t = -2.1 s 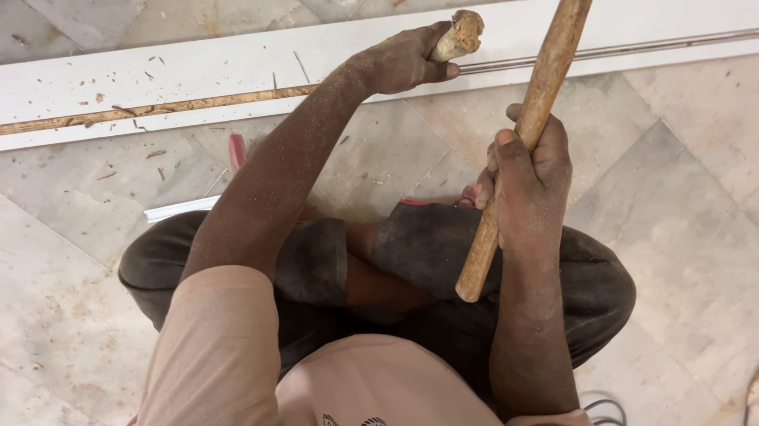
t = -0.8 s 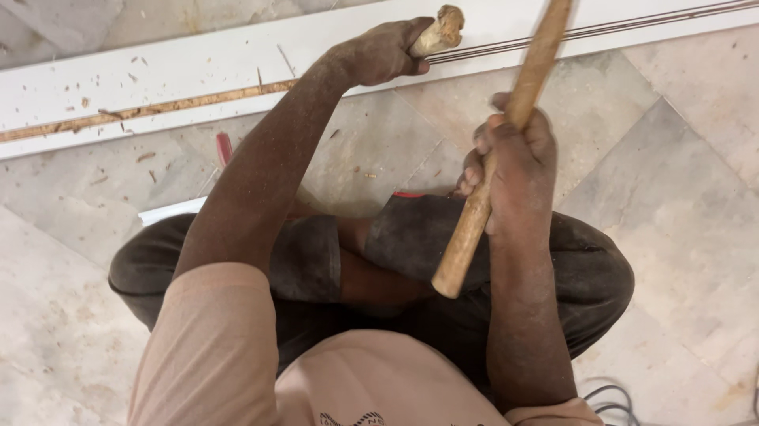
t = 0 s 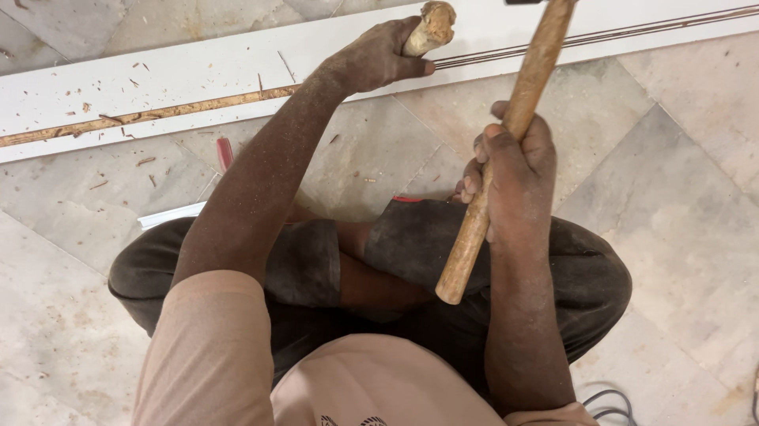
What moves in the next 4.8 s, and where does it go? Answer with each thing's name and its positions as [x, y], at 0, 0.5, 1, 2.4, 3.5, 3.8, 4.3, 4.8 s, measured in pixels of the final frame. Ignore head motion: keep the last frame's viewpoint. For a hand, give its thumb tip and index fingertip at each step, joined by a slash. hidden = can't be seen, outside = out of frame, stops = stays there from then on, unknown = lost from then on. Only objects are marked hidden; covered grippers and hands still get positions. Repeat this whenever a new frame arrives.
ball-peen hammer with wooden handle: [514, 128] [499, 124] [483, 118] [494, 118] [488, 99] [459, 111] [470, 114] [536, 89]
chisel with worn wooden handle and green band: [414, 46] [418, 39] [373, 44] [417, 28] [416, 23] [415, 26] [418, 31] [431, 30]
left hand: [436, 71]/[429, 35] [437, 66]/[433, 25] [389, 66]/[376, 29] [440, 44]/[422, 21] [438, 36]/[421, 0] [437, 40]/[421, 8] [438, 44]/[418, 2] [445, 46]/[436, 6]
right hand: [498, 128]/[495, 109] [478, 138]/[474, 116] [462, 131]/[462, 108] [476, 121]/[475, 102] [463, 123]/[469, 99] [447, 130]/[450, 107] [452, 134]/[455, 114] [488, 122]/[491, 105]

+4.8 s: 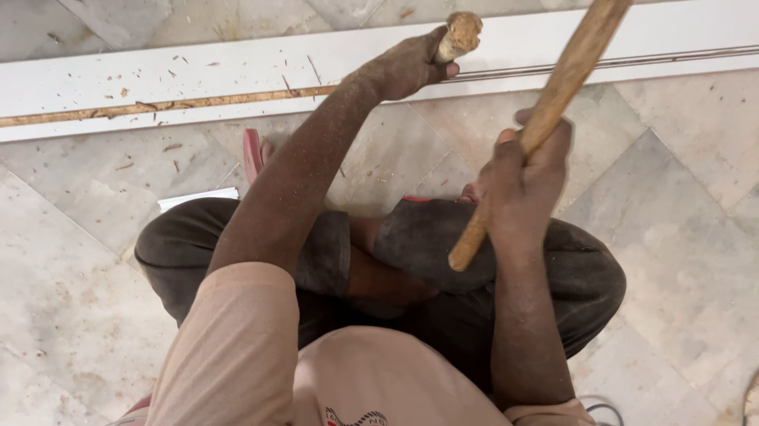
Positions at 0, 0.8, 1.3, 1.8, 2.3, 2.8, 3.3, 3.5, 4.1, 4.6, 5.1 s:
ball-peen hammer with wooden handle: [548, 112] [539, 127] [537, 131] [533, 129] [505, 145] [539, 134] [512, 144] [493, 142] [527, 140] [516, 137] [452, 143]
chisel with worn wooden handle and green band: [445, 52] [445, 29] [461, 55] [462, 57] [460, 56] [447, 58] [452, 54] [425, 54] [371, 91] [325, 92] [282, 31]
left hand: [458, 68]/[450, 31] [458, 47]/[451, 22] [471, 80]/[464, 31] [470, 82]/[466, 40] [469, 83]/[466, 50] [457, 86]/[452, 55] [455, 82]/[448, 39] [436, 83]/[426, 37] [396, 132]/[393, 44] [351, 136]/[354, 50] [313, 35]/[304, 41]
right hand: [502, 140]/[505, 125] [514, 138]/[512, 125] [512, 139]/[512, 125] [504, 141]/[505, 127] [489, 146]/[486, 138] [513, 143]/[514, 132] [497, 146]/[498, 135] [479, 143]/[474, 139] [510, 140]/[511, 129] [498, 138]/[496, 132] [442, 147]/[434, 140]

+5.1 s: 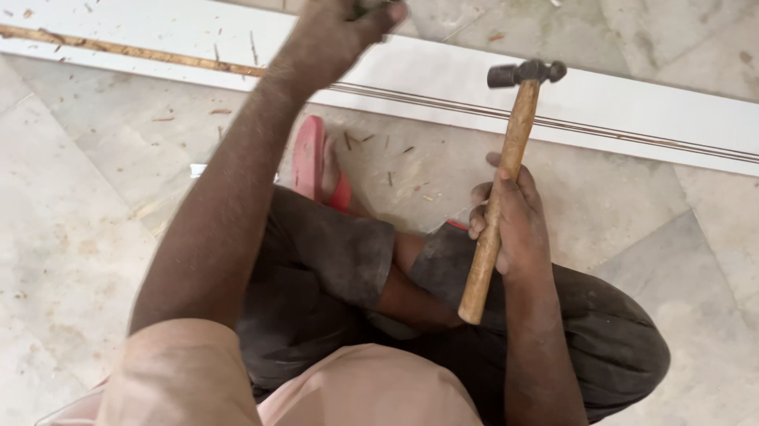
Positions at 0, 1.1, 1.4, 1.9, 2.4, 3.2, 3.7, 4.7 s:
ball-peen hammer with wooden handle: [509, 172] [477, 179] [477, 180] [477, 176] [480, 167] [512, 106] [579, 110] [502, 119]
chisel with worn wooden handle and green band: [362, 6] [408, 29] [412, 30] [397, 19] [399, 26] [401, 34] [400, 39] [408, 48]
left hand: [395, 19]/[379, 23] [420, 51]/[406, 32] [424, 52]/[410, 16] [413, 36]/[398, 23] [409, 42]/[392, 8] [410, 53]/[393, 4] [406, 57]/[395, 24] [410, 66]/[406, 40]
right hand: [499, 174]/[487, 163] [460, 182]/[464, 173] [461, 182]/[465, 172] [461, 180]/[465, 170] [463, 175]/[466, 161] [467, 155]/[481, 134] [473, 145]/[493, 128] [467, 157]/[468, 159]

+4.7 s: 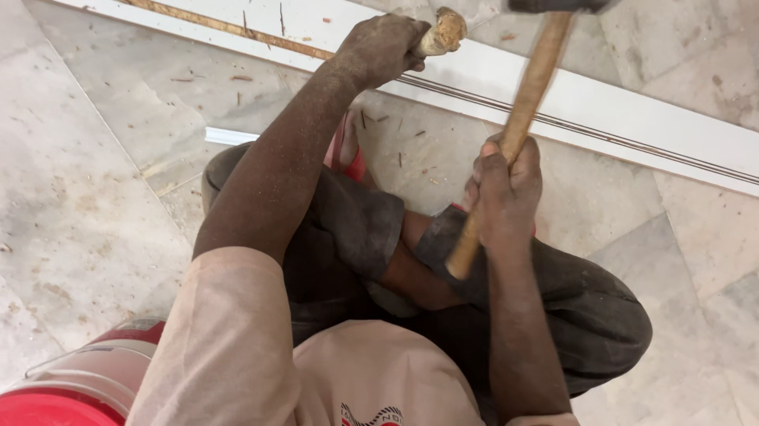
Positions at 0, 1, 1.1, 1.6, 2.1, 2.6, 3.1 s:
ball-peen hammer with wooden handle: [522, 118] [496, 145] [495, 146] [490, 145] [510, 107] [489, 120] [501, 135]
left hand: [425, 62]/[424, 37] [441, 57]/[439, 28] [441, 58]/[439, 28] [439, 57]/[440, 25] [437, 60]/[435, 27] [431, 60]/[430, 28] [426, 67]/[425, 29]
right hand: [485, 150]/[484, 152] [478, 155]/[474, 162] [478, 155]/[474, 162] [472, 157]/[468, 163] [476, 141]/[484, 139] [484, 143]/[498, 127] [479, 156]/[481, 157]

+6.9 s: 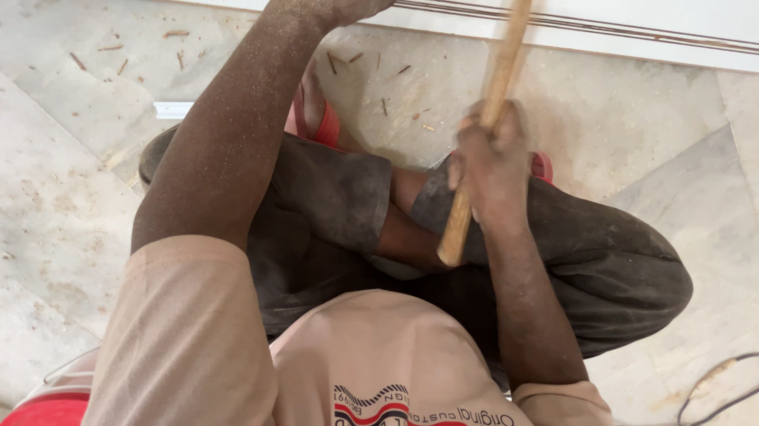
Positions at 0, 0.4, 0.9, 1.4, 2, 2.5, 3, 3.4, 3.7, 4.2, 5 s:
ball-peen hammer with wooden handle: [495, 101] [482, 113] [546, 93] [527, 91] [518, 93] [625, 57] [681, 96] [621, 64] [583, 68] [504, 88] [502, 97]
right hand: [479, 121]/[479, 112] [462, 132]/[461, 127] [515, 118]/[513, 112] [501, 118]/[499, 111] [493, 119]/[490, 113] [533, 113]/[544, 105] [590, 96]/[618, 90] [513, 114]/[526, 100] [507, 114]/[516, 106] [480, 115]/[484, 108] [475, 128]/[475, 118]

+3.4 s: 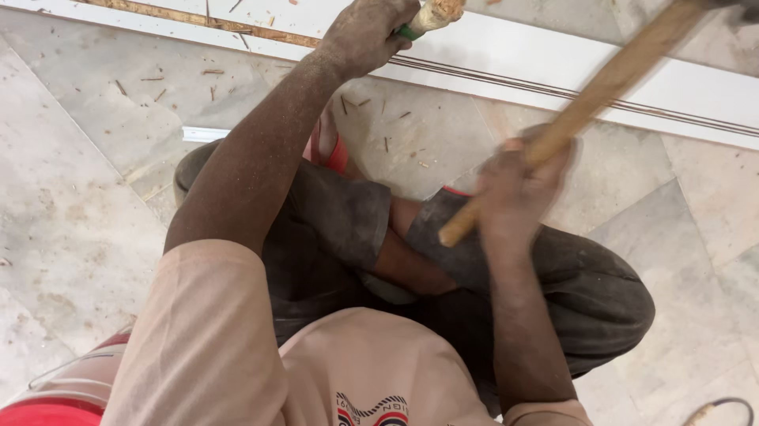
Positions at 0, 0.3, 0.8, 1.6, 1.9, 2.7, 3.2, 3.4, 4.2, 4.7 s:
ball-peen hammer with wooden handle: [584, 109] [554, 111] [488, 126] [487, 134] [516, 128] [508, 128] [596, 117] [505, 115] [501, 125] [573, 119]
chisel with worn wooden handle and green band: [410, 30] [410, 35] [414, 32] [404, 13] [400, 6] [423, 26] [425, 25] [422, 23] [424, 35] [424, 35]
right hand: [496, 148]/[507, 136] [491, 148]/[499, 141] [468, 148]/[471, 142] [464, 160]/[464, 151] [488, 151]/[487, 146] [482, 151]/[482, 143] [509, 142]/[519, 137] [481, 144]/[488, 138] [479, 149]/[481, 146] [509, 150]/[517, 141]

